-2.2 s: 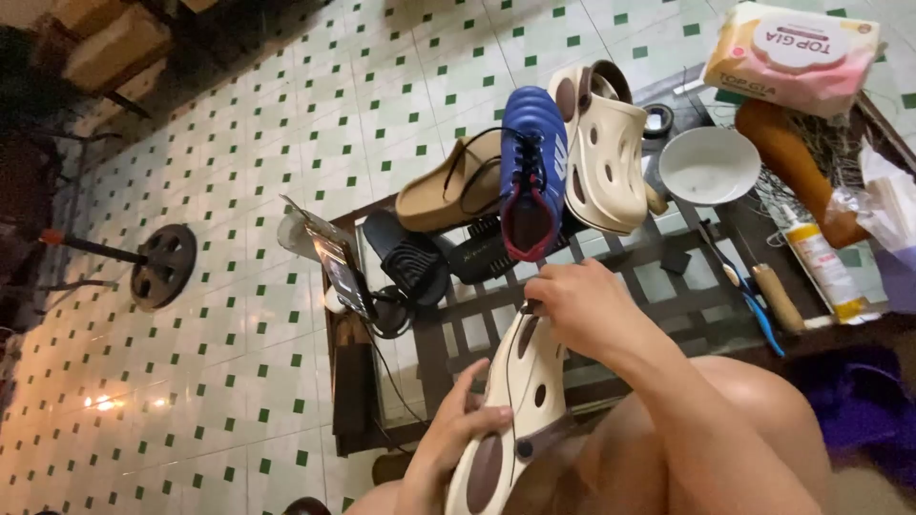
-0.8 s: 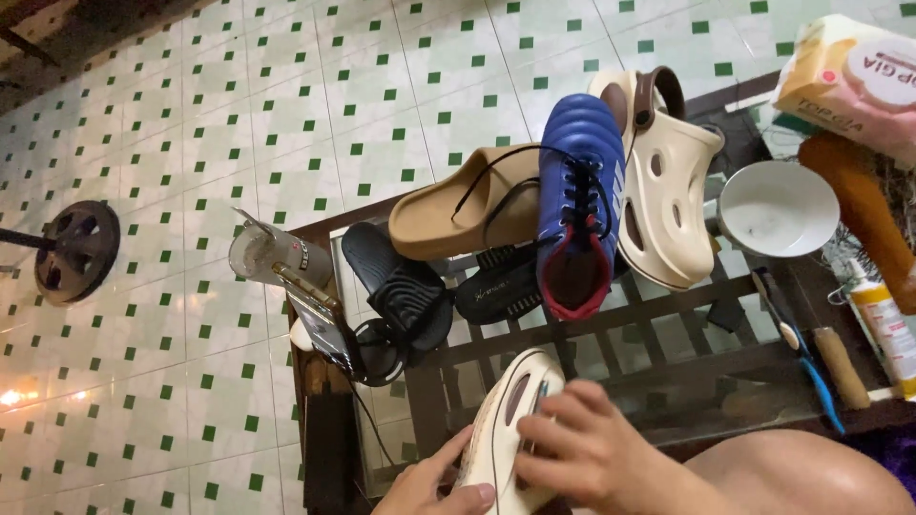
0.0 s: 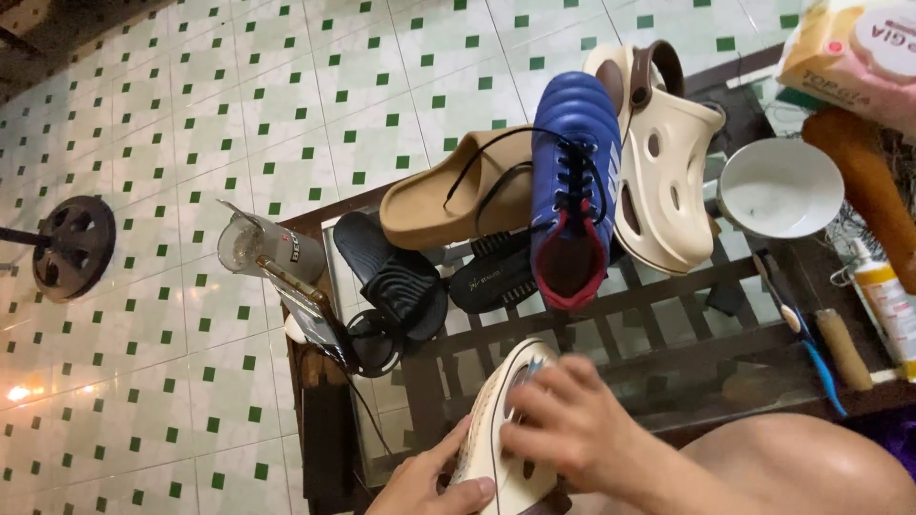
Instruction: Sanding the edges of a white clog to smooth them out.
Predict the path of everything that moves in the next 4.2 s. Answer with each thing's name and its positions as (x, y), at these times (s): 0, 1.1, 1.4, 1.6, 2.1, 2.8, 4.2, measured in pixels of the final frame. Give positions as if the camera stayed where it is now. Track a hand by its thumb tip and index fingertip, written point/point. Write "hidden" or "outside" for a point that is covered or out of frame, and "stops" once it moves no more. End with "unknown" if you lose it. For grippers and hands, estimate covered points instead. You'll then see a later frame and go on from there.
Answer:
white clog with brown strap: (504, 451) (508, 460) (511, 458) (511, 458) (512, 466) (513, 478) (515, 484)
small dark sanding strip: (525, 378) (512, 380) (515, 371) (525, 355) (540, 351) (524, 380) hidden
left hand: (489, 474)/(473, 411) (491, 474)/(475, 414) (488, 480)/(483, 413) (489, 478)/(480, 414) (490, 486)/(478, 418) (488, 508)/(465, 446) outside/(468, 450)
right hand: (513, 425)/(516, 434) (509, 436)/(500, 430) (512, 419)/(505, 421) (523, 351)/(523, 368) (510, 407)/(522, 401) (536, 360)/(528, 379) (513, 393)/(518, 399)

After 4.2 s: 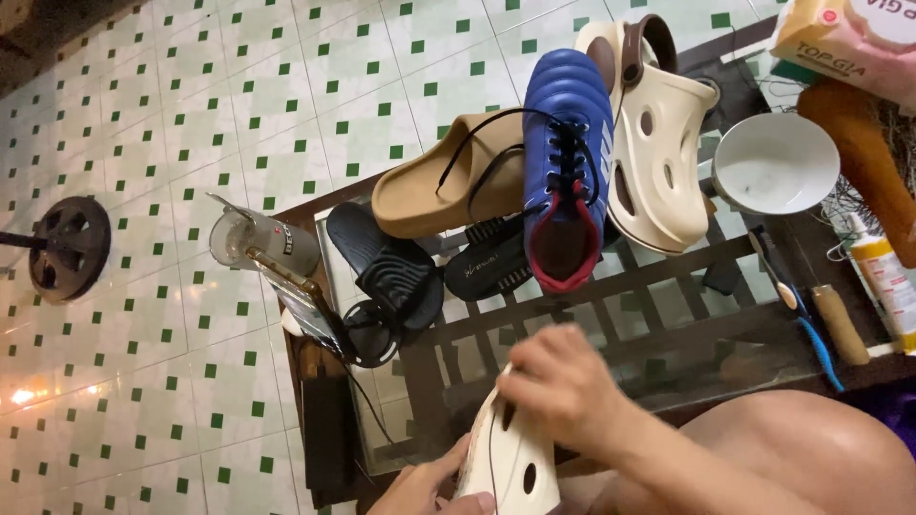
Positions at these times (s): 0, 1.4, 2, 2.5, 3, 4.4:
white clog with brown strap: (514, 466) (509, 467) (509, 465) (509, 463) (504, 464) (486, 457)
small dark sanding strip: hidden (509, 377) (546, 355) (532, 366) (513, 406) (536, 375)
left hand: (495, 497)/(466, 434) (489, 486)/(483, 430) (489, 483)/(479, 432) (489, 485)/(477, 428) (480, 484)/(490, 431) (461, 474)/(504, 450)
right hand: (507, 376)/(513, 382) (507, 422)/(502, 430) (541, 347)/(538, 361) (553, 359)/(539, 372) (492, 433)/(520, 431) (528, 367)/(532, 383)

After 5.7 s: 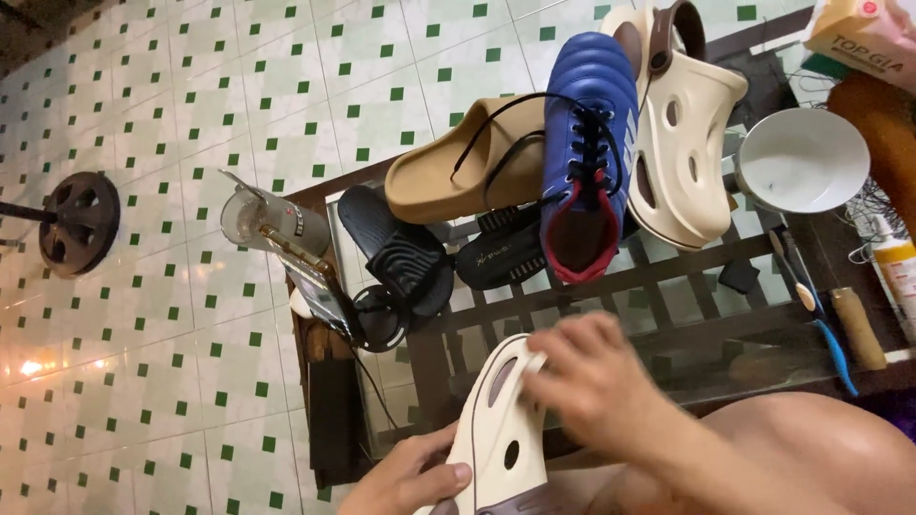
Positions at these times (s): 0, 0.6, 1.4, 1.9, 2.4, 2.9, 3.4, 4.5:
white clog with brown strap: (498, 446) (490, 449) (527, 437) (542, 452) (518, 433) (512, 438) (532, 458) (534, 464)
small dark sanding strip: (535, 366) (522, 392) (585, 338) (588, 348) (586, 339) (570, 366) (602, 335) (591, 355)
left hand: (473, 463)/(509, 428) (454, 491)/(462, 429) (507, 488)/(533, 398) (519, 469)/(518, 335) (491, 424)/(502, 364) (484, 433)/(496, 373) (515, 463)/(539, 373) (529, 463)/(497, 357)
right hand: (539, 371)/(535, 380) (484, 474)/(496, 459) (591, 348)/(583, 360) (597, 350)/(597, 354) (567, 408)/(558, 404) (575, 430)/(563, 414) (563, 344)/(587, 369) (550, 428)/(542, 426)

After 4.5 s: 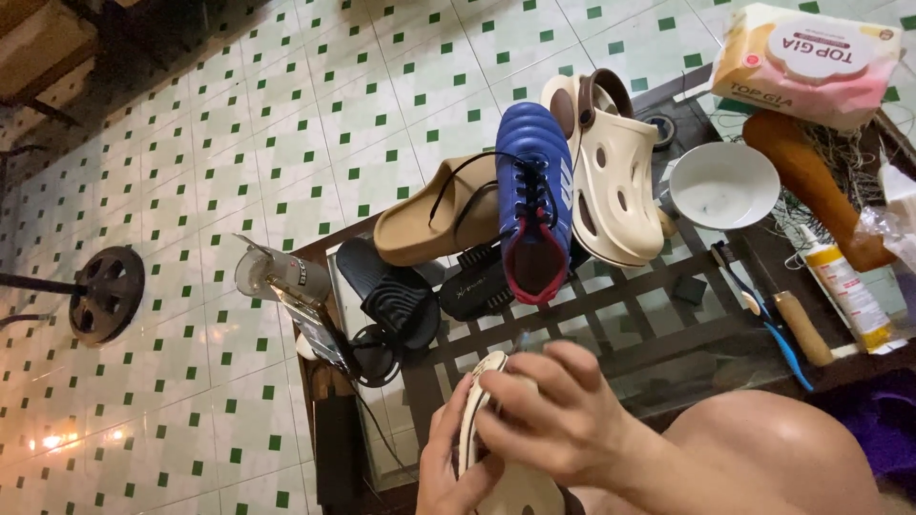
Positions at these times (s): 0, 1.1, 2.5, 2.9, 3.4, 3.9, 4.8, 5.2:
white clog with brown strap: (504, 465) (494, 461) (481, 458) (487, 461) stops
small dark sanding strip: (518, 352) (523, 372) (527, 362) (527, 369) (535, 343) (511, 427) (504, 404) (507, 399)
left hand: (495, 461)/(470, 374) (482, 484)/(465, 376) (457, 488)/(431, 457) (440, 460)/(461, 434) (451, 433)/(484, 411) (446, 429)/(487, 415) (439, 432)/(498, 421) (448, 428)/(505, 415)
right hand: (487, 411)/(484, 413) (546, 340)/(527, 360) (500, 390)/(508, 396) (517, 408)/(513, 423) (522, 339)/(534, 360) (517, 495)/(513, 461) (490, 483)/(492, 474) (491, 461)/(498, 460)

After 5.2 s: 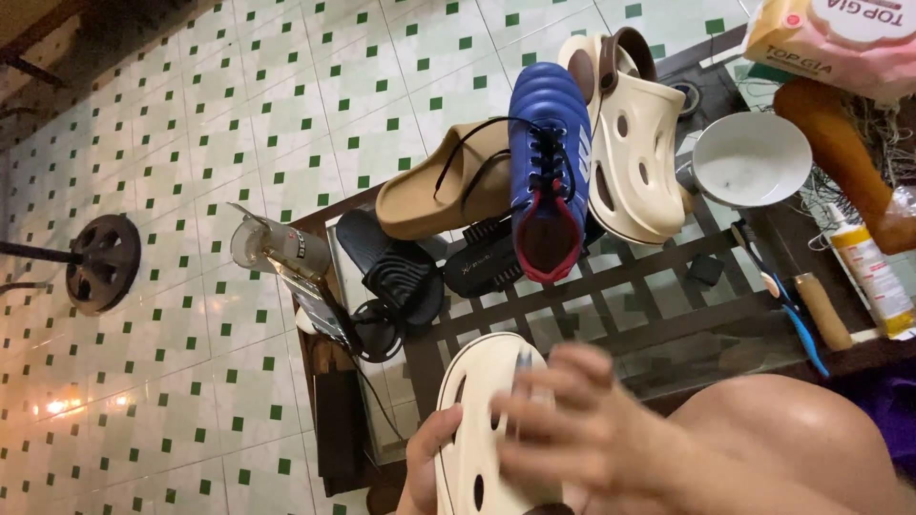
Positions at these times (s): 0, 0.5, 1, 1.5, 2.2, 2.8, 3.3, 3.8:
small dark sanding strip: (521, 386) (539, 349) (523, 387) (507, 407) (521, 382) (505, 429) (501, 397) (528, 361)
left hand: (453, 411)/(512, 398) (461, 410)/(506, 393) (461, 406)/(503, 376) (463, 398)/(519, 399) (469, 406)/(511, 370) (460, 404)/(510, 362) (455, 411)/(511, 371) (454, 417)/(508, 384)
right hand: (503, 451)/(510, 450) (515, 355)/(529, 370) (513, 401)/(525, 413) (486, 455)/(490, 467) (519, 392)/(517, 408) (503, 481)/(492, 487) (488, 456)/(497, 459) (520, 370)/(525, 377)

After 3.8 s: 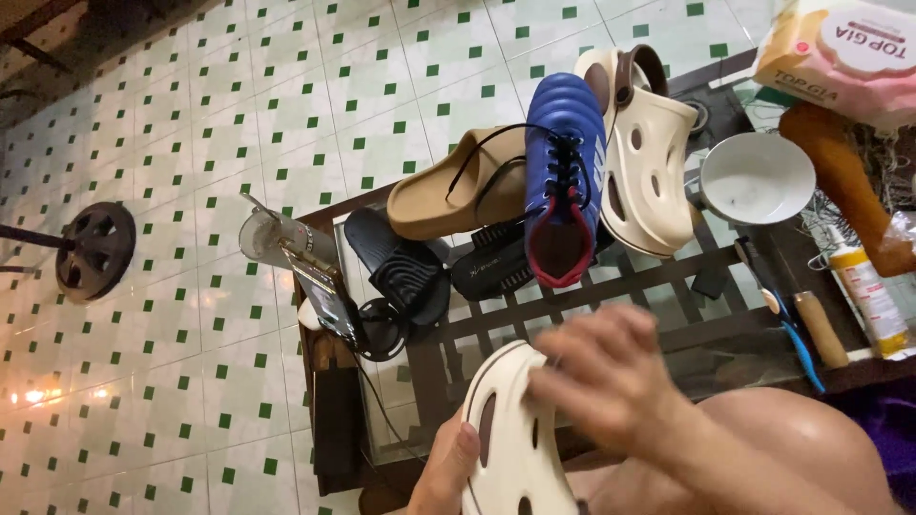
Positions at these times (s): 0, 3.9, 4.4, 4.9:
white clog with brown strap: (517, 448) hidden (496, 430) (508, 429)
right hand: (542, 369)/(545, 377) (553, 345)/(551, 356) (526, 403)/(528, 407) (522, 352)/(538, 361)

